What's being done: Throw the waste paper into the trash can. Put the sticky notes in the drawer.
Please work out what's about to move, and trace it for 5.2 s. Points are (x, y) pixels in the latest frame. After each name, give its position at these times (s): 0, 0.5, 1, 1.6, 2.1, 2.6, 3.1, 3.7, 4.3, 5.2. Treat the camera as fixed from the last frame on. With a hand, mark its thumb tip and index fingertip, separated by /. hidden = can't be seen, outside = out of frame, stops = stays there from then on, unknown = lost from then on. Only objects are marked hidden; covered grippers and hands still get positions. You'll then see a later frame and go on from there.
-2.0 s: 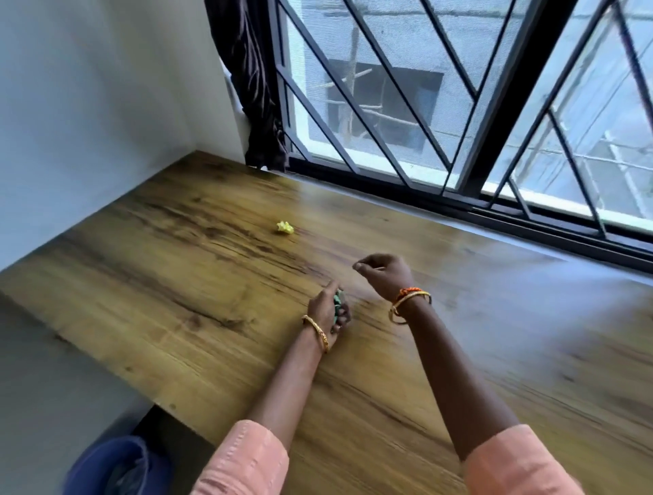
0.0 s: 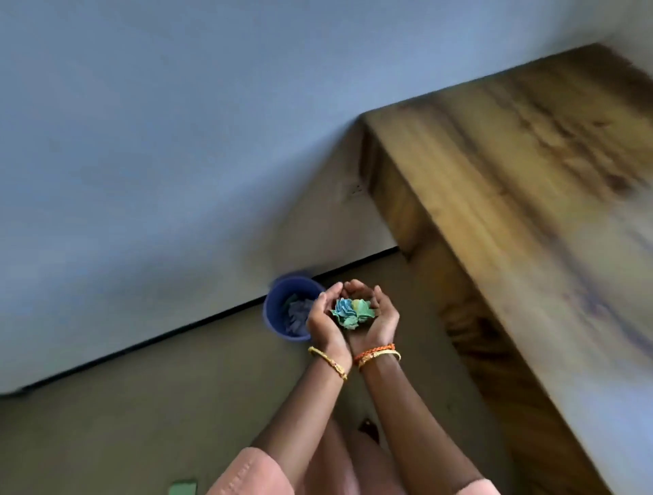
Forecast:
green and blue paper scraps: hidden (309, 328) (293, 312) (293, 312) (293, 312) (293, 312) (293, 312) (293, 312) (293, 312) hidden
crumpled yellow paper: hidden (304, 311) (286, 309) hidden hidden hidden hidden hidden hidden hidden
yellow sticky note pad: hidden hidden hidden outside outside outside outside outside outside (552, 248)
green sticky note pad: (183, 489) (183, 489) (183, 489) (183, 489) (183, 489) (183, 489) outside outside outside outside

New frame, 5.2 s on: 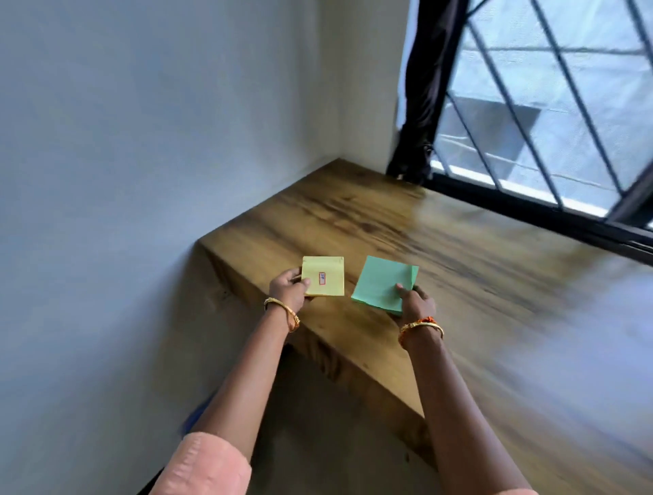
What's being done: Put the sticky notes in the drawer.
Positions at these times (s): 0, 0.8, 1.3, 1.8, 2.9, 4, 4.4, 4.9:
yellow sticky note pad: (322, 276) (344, 261) (344, 254) stops
green sticky note pad: (385, 284) (413, 288) (415, 278) stops
left hand: (308, 284)/(304, 272) (339, 258)/(335, 252) (261, 309)/(260, 299) outside outside outside outside outside
right hand: (393, 287)/(396, 283) (409, 291)/(420, 287) (297, 304)/(300, 292) outside outside outside outside outside/(222, 493)

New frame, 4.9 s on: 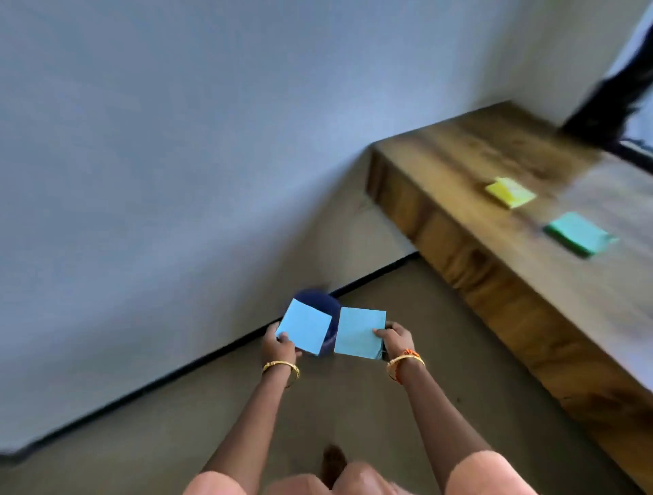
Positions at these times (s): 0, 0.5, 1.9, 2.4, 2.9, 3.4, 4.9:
blue sticky note pad: (304, 327) (464, 216) (491, 206) (491, 206) (491, 206) (491, 206) (465, 206)
blue sticky note pad with curled corner: (360, 333) (518, 251) (555, 241) (555, 241) (555, 241) (555, 241) (533, 233)
wooden desk drawer: (469, 267) (469, 267) (455, 272) (443, 266) (406, 268) (385, 281) (398, 280)
left hand: (282, 338)/(282, 326) (444, 213)/(444, 203) (445, 226)/(458, 212) (408, 224)/(413, 214) (362, 236)/(359, 243) (334, 246)/(332, 251) (461, 200)/(462, 190)
right hand: (376, 336)/(376, 329) (537, 250)/(562, 252) (480, 305)/(464, 288) (459, 309)/(439, 300) (391, 269)/(386, 285) (374, 284)/(368, 300) (529, 239)/(552, 241)

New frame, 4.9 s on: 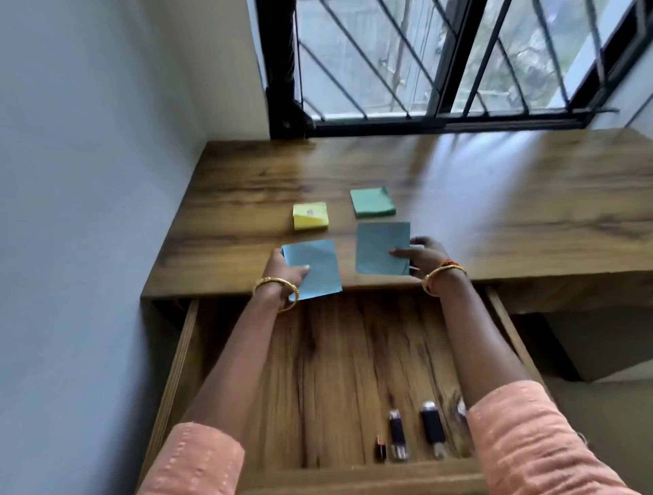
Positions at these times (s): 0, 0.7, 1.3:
blue sticky note pad: (312, 268) (292, 428) (297, 437)
blue sticky note pad with curled corner: (383, 248) (345, 427) (349, 432)
left hand: (308, 269)/(293, 257) (282, 430)/(270, 393) (285, 441)/(275, 403)
right hand: (387, 255)/(400, 244) (347, 409)/(337, 396) (352, 415)/(342, 390)

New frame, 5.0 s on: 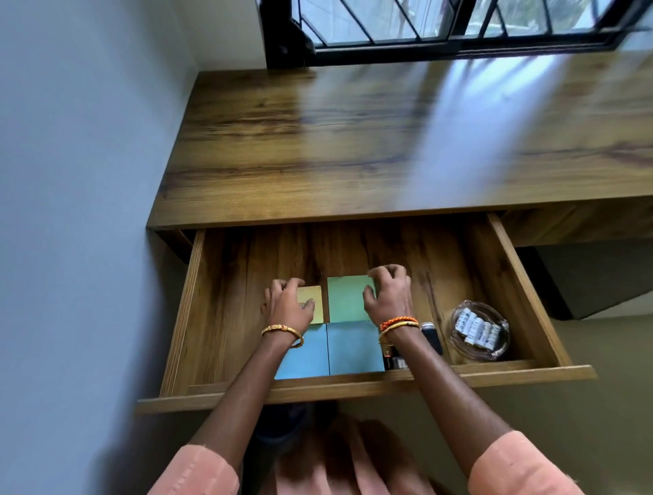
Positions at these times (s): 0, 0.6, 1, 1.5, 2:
wooden desk drawer: (357, 316) (351, 295) (350, 287) (349, 260) (349, 254)
left hand: (311, 298)/(301, 282) (363, 393)/(344, 387) (349, 365)/(343, 336) (333, 254)/(326, 212) (321, 226)/(332, 205)
right hand: (366, 285)/(371, 271) (378, 391)/(382, 381) (371, 359)/(372, 334) (363, 250)/(368, 220) (358, 226)/(364, 203)

